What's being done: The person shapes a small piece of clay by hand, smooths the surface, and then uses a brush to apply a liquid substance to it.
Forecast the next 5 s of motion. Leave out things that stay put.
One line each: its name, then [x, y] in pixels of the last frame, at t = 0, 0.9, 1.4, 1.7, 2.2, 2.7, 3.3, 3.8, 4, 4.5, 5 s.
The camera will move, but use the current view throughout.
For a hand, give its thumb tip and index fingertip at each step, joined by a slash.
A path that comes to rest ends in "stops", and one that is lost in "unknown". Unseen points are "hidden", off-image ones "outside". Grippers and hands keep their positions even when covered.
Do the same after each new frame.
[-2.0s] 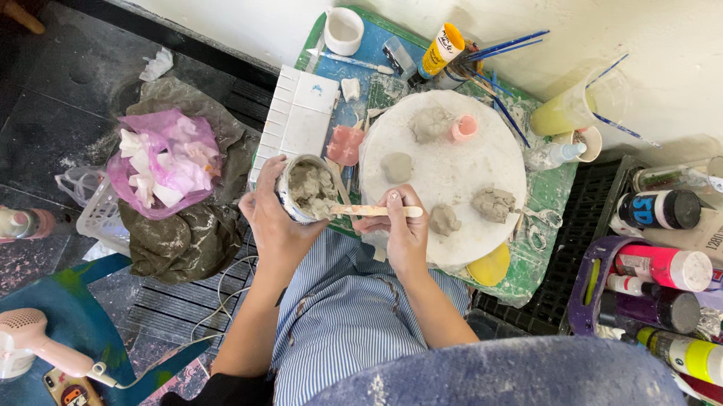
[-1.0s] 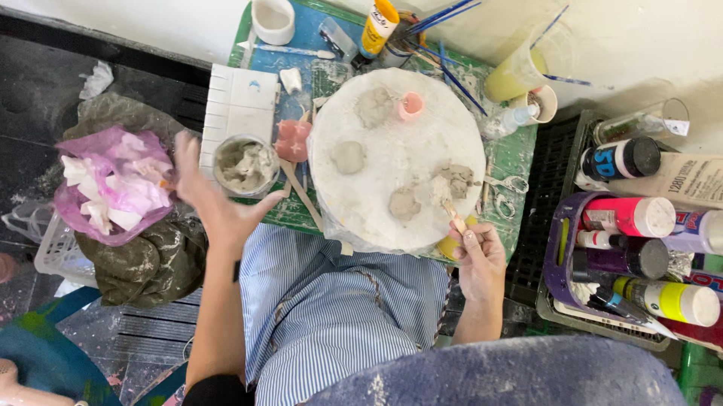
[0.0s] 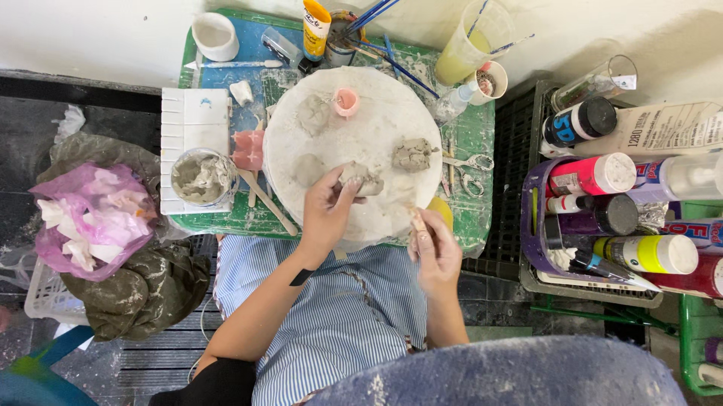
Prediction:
wooden popsicle stick: [418, 223] [398, 213] [397, 216] [420, 213] [402, 220] [370, 206] [278, 165] [215, 163] [235, 165] stops
small lump of grey clay: [360, 179] [374, 181] [373, 179] [368, 180] [365, 186] [343, 181] [159, 185] [171, 185] [261, 193] [389, 217] [384, 213]
left hand: [359, 181]/[361, 164] [374, 199]/[364, 174] [364, 197]/[360, 175] [355, 195]/[360, 179] [345, 197]/[351, 186] [331, 204]/[330, 189] [137, 206]/[141, 183] [140, 208]/[146, 190] [235, 208]/[241, 186] [375, 232]/[373, 213] [376, 227]/[372, 213]
right hand: [422, 231]/[420, 212] [407, 228]/[404, 211] [417, 234]/[404, 215] [431, 230]/[422, 209] [414, 233]/[404, 218] [388, 230]/[382, 218] [304, 184]/[289, 169] [207, 169]/[187, 146] [273, 216]/[263, 165] [400, 221]/[401, 204] [376, 227]/[394, 194]

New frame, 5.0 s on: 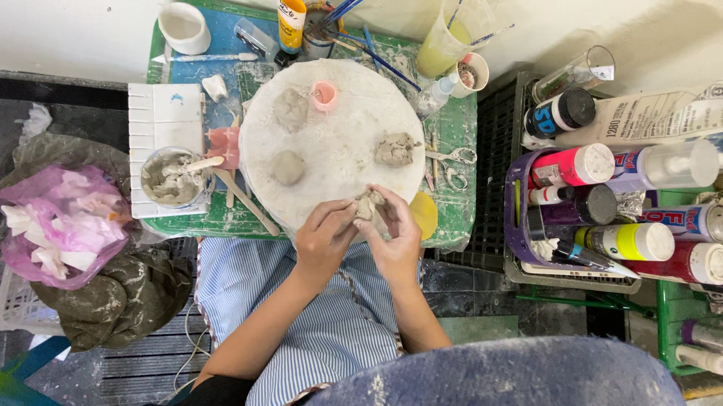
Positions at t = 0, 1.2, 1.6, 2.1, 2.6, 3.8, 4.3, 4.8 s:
small lump of grey clay: [368, 205] [363, 210] [360, 210] [358, 203] [336, 201] [361, 219] [362, 214] [361, 198]
left hand: [359, 221]/[354, 206] [355, 218]/[348, 183] [350, 219]/[344, 199] [344, 215]/[341, 197] [335, 209]/[329, 190] [361, 238]/[357, 198] [356, 228]/[358, 200] [337, 216]/[343, 188]
right hand: [359, 220]/[376, 186] [364, 225]/[369, 194] [367, 220]/[366, 202] [381, 217]/[395, 188] [402, 211]/[399, 189] [378, 231]/[364, 194] [372, 219]/[372, 199] [379, 210]/[371, 187]

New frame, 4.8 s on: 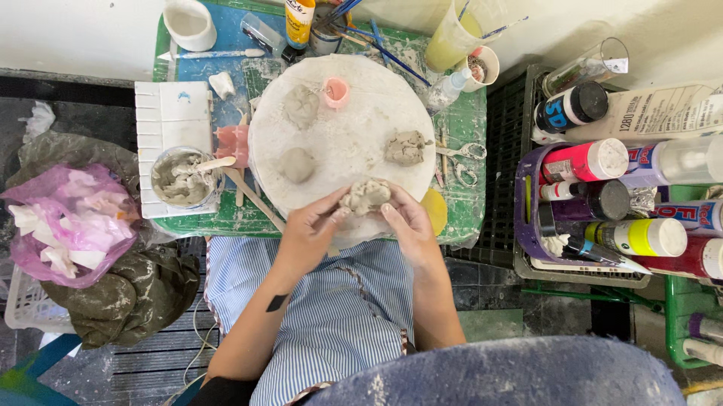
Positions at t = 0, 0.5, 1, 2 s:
small lump of grey clay: [366, 196] [379, 197] [375, 210] [372, 206]
left hand: [343, 215]/[348, 186] [358, 225]/[359, 196] [366, 229]/[366, 192] [367, 227]/[358, 179]
right hand: [385, 208]/[377, 185] [374, 218]/[391, 182] [373, 230]/[385, 197] [373, 222]/[390, 202]

